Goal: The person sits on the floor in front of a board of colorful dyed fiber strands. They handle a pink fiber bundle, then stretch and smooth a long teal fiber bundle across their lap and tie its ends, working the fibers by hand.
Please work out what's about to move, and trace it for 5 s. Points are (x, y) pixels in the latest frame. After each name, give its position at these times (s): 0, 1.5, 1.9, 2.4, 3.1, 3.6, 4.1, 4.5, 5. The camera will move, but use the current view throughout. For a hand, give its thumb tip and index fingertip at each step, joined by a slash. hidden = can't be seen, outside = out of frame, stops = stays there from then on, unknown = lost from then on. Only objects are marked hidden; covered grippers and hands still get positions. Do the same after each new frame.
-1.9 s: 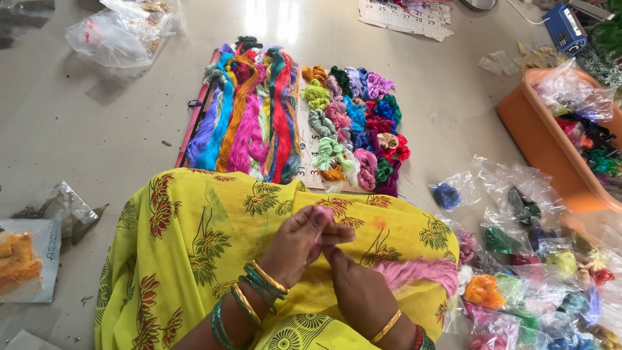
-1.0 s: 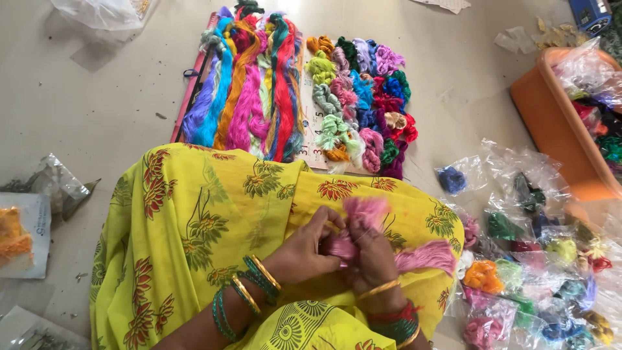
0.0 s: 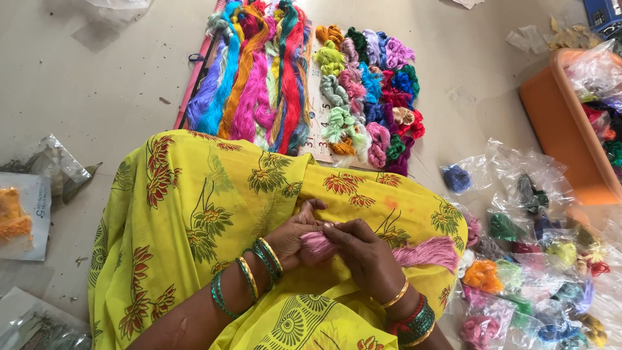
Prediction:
pink fiber bundle: (321, 246) (335, 228) (336, 227) (336, 231) (341, 235) (336, 233) (339, 234) (346, 239) (371, 310)
left hand: (325, 223)/(325, 206) (331, 229)/(326, 200) (328, 231)/(332, 212) (329, 234)/(325, 213) (331, 232)/(331, 226) (323, 230)/(322, 217) (321, 230)/(320, 215) (331, 228)/(329, 229) (344, 297)/(339, 315)
right hand: (337, 249)/(324, 228) (338, 238)/(341, 229) (339, 232)/(344, 221) (342, 236)/(344, 224) (336, 234)/(345, 220) (338, 241)/(351, 205) (345, 253)/(352, 247) (357, 248)/(347, 243) (395, 328)/(384, 304)

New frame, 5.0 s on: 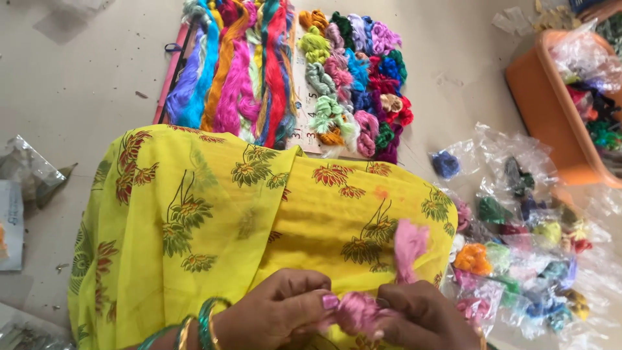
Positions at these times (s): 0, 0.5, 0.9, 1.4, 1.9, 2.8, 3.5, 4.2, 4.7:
pink fiber bundle: (358, 311) (357, 263) (337, 272) (339, 260) (356, 231) (323, 218) (318, 226) (318, 233) (315, 249)
left hand: (330, 301)/(324, 320) (279, 253)/(276, 268) (331, 272)/(317, 272) (340, 287)/(342, 218) (333, 210)/(339, 230) (328, 236)/(336, 248) (328, 247)/(341, 248) (332, 263)/(343, 228) (333, 279)/(336, 277)
right hand: (382, 327)/(371, 303) (455, 274)/(445, 256) (326, 296)/(319, 232) (360, 273)/(354, 259) (378, 262)/(375, 245) (352, 207)/(352, 186) (343, 256)/(344, 240) (341, 265)/(337, 241) (340, 268)/(337, 241)

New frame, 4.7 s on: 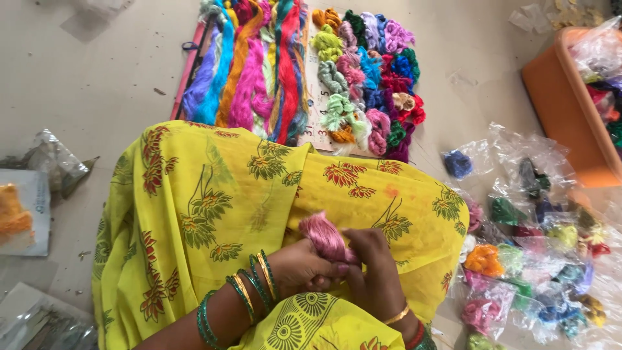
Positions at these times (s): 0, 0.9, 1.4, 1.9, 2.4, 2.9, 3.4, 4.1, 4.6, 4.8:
pink fiber bundle: (328, 240) (331, 239) (339, 247) (339, 240) (337, 240) (333, 238) (331, 239) (344, 242) (360, 254) (358, 254)
left hand: (345, 270)/(348, 268) (341, 268)/(326, 213) (345, 261)/(355, 238) (343, 247)/(348, 246) (330, 244)/(343, 241) (332, 250)/(340, 239) (331, 245)/(325, 216) (338, 257)/(329, 227) (344, 265)/(344, 255) (342, 262)/(338, 255)
right hand: (352, 259)/(350, 233) (345, 269)/(330, 244) (352, 259)/(347, 239) (352, 252)/(357, 241) (352, 250)/(352, 236) (350, 244)/(353, 236) (345, 257)/(340, 238) (364, 248)/(367, 234) (371, 257)/(374, 242) (376, 262)/(375, 251)

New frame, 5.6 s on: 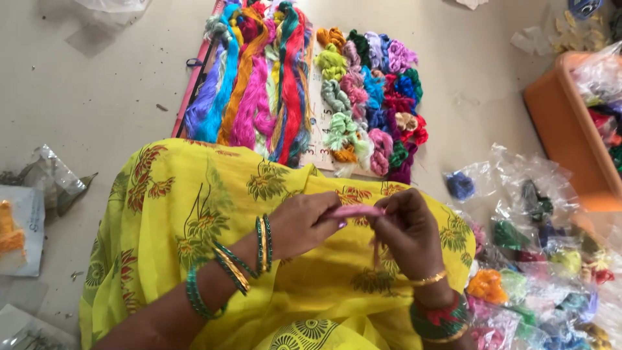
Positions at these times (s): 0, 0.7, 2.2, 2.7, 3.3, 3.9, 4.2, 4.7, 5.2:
pink fiber bundle: (356, 211) (305, 148) (337, 120) stops
long teal fiber bundle: (281, 68) (281, 68) (286, 47) (269, 24) (321, 94) (369, 190) (415, 200) (397, 228) (375, 211)
left hand: (343, 223)/(332, 216) (280, 128)/(314, 133) (285, 117)/(274, 111) (281, 115)/(271, 110) (332, 119)/(350, 96) (335, 158)/(340, 157) (275, 141)/(286, 149) (298, 174)/(307, 172) (273, 154)/(283, 159)
right hand: (371, 219)/(381, 204) (303, 176)/(305, 158) (296, 16)/outside (303, 15)/outside (354, 138)/(371, 109) (390, 221)/(392, 194) (536, 254)/(524, 232) (325, 214)/(334, 173) (472, 243)/(465, 229)

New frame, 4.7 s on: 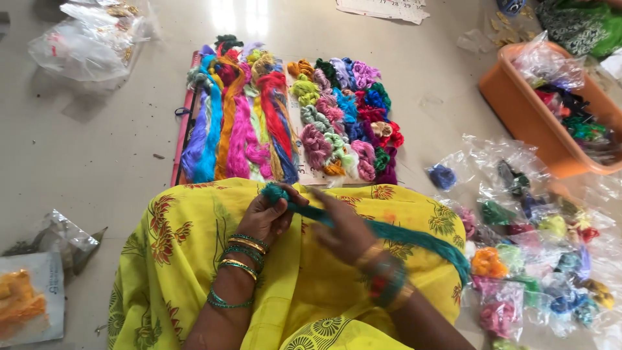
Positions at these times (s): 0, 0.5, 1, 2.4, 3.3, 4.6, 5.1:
long teal fiber bundle: (379, 229) (358, 218) (354, 229) (370, 214) (350, 222) (359, 211) (360, 212)
left hand: (282, 198)/(291, 194) (255, 184)/(266, 187) (256, 183)/(267, 186) (234, 177)/(249, 181) (240, 182)/(254, 185) (245, 178)/(257, 180) (241, 179)/(253, 180)
right hand: (315, 230)/(315, 190) (455, 226)/(446, 215) (388, 213)/(392, 195) (291, 208)/(279, 186) (374, 210)/(376, 189) (406, 225)/(408, 213) (400, 211)/(408, 194)

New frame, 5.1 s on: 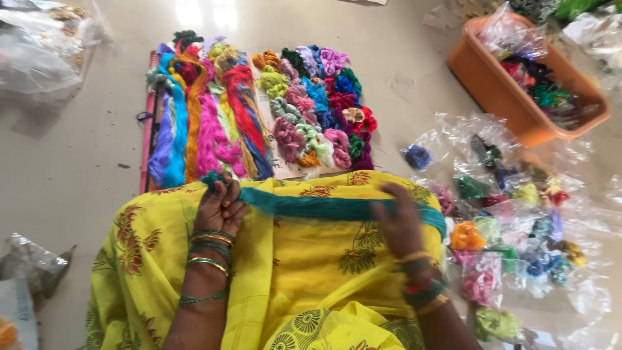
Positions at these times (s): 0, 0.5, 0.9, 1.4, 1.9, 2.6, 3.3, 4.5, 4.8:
long teal fiber bundle: (330, 208) (311, 197) (331, 221) (338, 225) (345, 215) (340, 224) (340, 216) stops
left hand: (214, 182)/(227, 182) (202, 182)/(216, 183) (211, 182)/(223, 184) (211, 191)/(224, 191) (215, 186)/(227, 186) (214, 190)/(227, 191) (227, 187)/(237, 186) stops
right hand: (376, 204)/(384, 188) (337, 202)/(322, 189) (467, 236)/(460, 226) (261, 223)/(252, 192) (465, 224)/(461, 209) (262, 213)/(248, 189) (457, 253)/(463, 245) (470, 253)/(473, 237) (383, 200)/(391, 181)

